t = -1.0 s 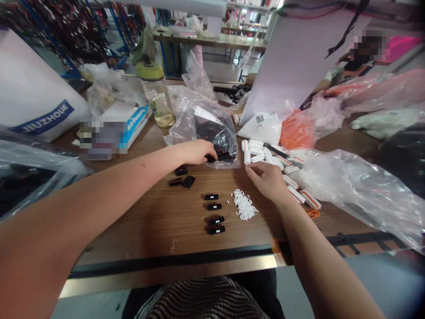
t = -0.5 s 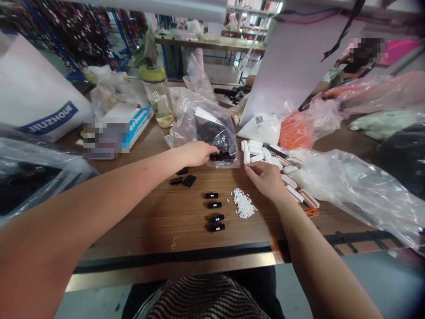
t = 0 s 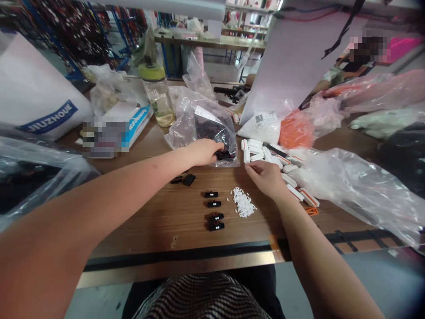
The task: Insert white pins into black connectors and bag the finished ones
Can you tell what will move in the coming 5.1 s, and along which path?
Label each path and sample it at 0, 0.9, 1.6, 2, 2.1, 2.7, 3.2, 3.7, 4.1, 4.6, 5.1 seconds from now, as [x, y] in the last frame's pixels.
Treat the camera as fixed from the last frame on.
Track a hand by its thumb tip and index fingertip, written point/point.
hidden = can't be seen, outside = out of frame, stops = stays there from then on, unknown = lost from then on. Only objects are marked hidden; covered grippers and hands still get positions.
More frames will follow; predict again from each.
black connector: [219, 152] [197, 215] [195, 218] [200, 247] [211, 248] [220, 249] [220, 247] [222, 242] stops
left hand: [213, 155]/[220, 151] [194, 216]/[198, 212] [191, 220]/[192, 218] [195, 248]/[199, 247] [203, 252]/[208, 249] [214, 250]/[217, 249] [213, 249]/[217, 248] stops
right hand: [246, 167]/[243, 168] [248, 192]/[245, 195] [247, 192]/[248, 198] [232, 219]/[231, 222] [232, 229]/[230, 230] [227, 248]/[225, 252] [228, 249]/[221, 248] [255, 215]/[252, 213] [261, 207]/[258, 209] [260, 208]/[256, 209] [259, 211]/[256, 214]

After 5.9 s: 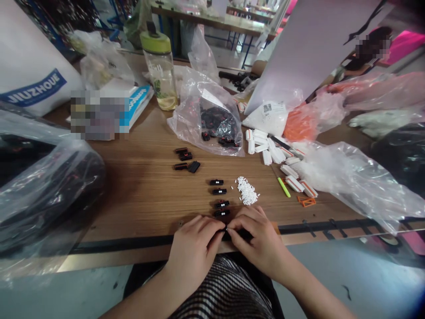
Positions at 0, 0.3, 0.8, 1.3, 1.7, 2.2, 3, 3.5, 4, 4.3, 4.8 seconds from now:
black connector: [181, 167] [181, 167] [181, 167] [185, 171] [188, 175] [193, 179] [195, 211] [198, 220] [194, 224] stops
left hand: [218, 231]/[223, 230] [217, 231]/[221, 229] [219, 230]/[224, 227] [193, 181]/[200, 180] [192, 170]/[200, 163] [194, 177]/[196, 179] [193, 213]/[199, 210] [195, 223]/[201, 218] [195, 225]/[201, 221] stops
right hand: [230, 228]/[229, 234] [230, 231]/[225, 233] [260, 199]/[256, 201] [262, 195]/[260, 199] [263, 195]/[264, 202] [265, 194]/[261, 195] [268, 197]/[266, 200] [219, 223]/[215, 227] [207, 222]/[203, 225] stops

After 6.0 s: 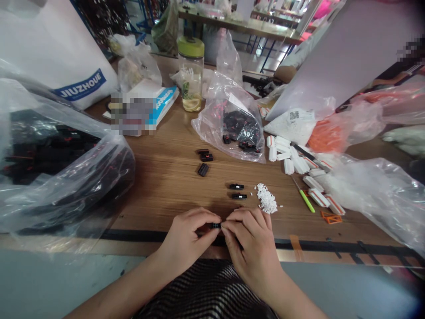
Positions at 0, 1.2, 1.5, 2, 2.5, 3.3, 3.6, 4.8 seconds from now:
black connector: [203, 169] [203, 169] [203, 169] [203, 169] [203, 169] [203, 169] [203, 169] [210, 193]
left hand: [214, 227]/[221, 224] [215, 227]/[218, 226] [214, 227]/[218, 226] [215, 228]/[222, 228] [214, 228]/[222, 228] [212, 228]/[218, 228] [215, 230]/[218, 221] [209, 195]/[211, 194]
right hand: [228, 227]/[220, 228] [286, 207]/[283, 211] [285, 206]/[281, 207] [242, 229]/[238, 231] [224, 226]/[221, 231] [235, 230]/[227, 225] [287, 205]/[281, 202] [282, 206]/[279, 209]

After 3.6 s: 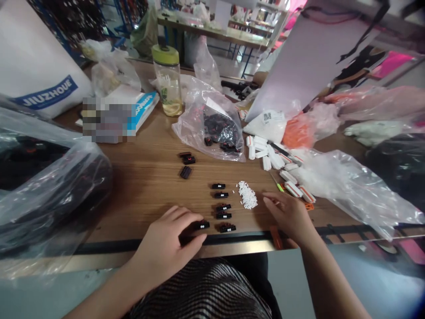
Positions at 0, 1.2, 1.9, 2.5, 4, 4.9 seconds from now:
black connector: [186, 172] [192, 194] [196, 202] [197, 203] [193, 206] [199, 206]
left hand: [197, 230]/[200, 220] [191, 196]/[193, 195] [193, 203]/[193, 204] [194, 205]/[194, 204] stops
right hand: [265, 198]/[260, 196] [261, 199]/[260, 203] [264, 197]/[263, 199] [265, 198]/[263, 199] [202, 209]/[198, 211] [266, 199]/[262, 199]

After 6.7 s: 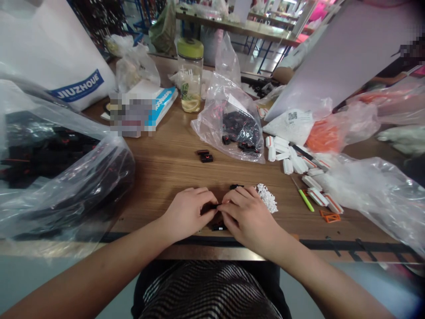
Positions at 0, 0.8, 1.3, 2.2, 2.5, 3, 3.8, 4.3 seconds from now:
black connector: [207, 159] [207, 159] [206, 161] [199, 181] [203, 185] [210, 193] stops
left hand: [212, 208]/[213, 207] [203, 165]/[206, 165] [205, 164]/[208, 159] [202, 179]/[203, 181] [199, 182]/[207, 181] [212, 193]/[216, 191] [213, 198]/[214, 196] [213, 197]/[214, 196]
right hand: [221, 212]/[217, 215] [278, 203]/[274, 205] [279, 202]/[275, 204] [276, 195]/[271, 198] [283, 197]/[279, 201] [280, 198]/[280, 203] [221, 193]/[222, 197] [222, 195]/[218, 199]

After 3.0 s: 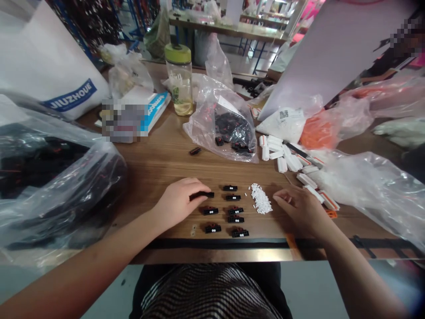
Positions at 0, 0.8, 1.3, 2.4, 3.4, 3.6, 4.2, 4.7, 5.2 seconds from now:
left hand: [204, 195]/[208, 193] [206, 200]/[207, 198] [207, 199]/[207, 197] [207, 200]/[206, 199] [207, 201]/[206, 201] [206, 202]/[206, 200] [205, 200]/[207, 199] [199, 179]/[201, 182] [199, 155]/[198, 152]
right hand: [274, 197]/[275, 202] [213, 194]/[214, 198] [213, 197]/[211, 201] [275, 200]/[270, 202] [211, 195]/[211, 199] [210, 194]/[212, 199] [213, 202]/[211, 205] [267, 191]/[262, 188] [282, 197]/[280, 195]

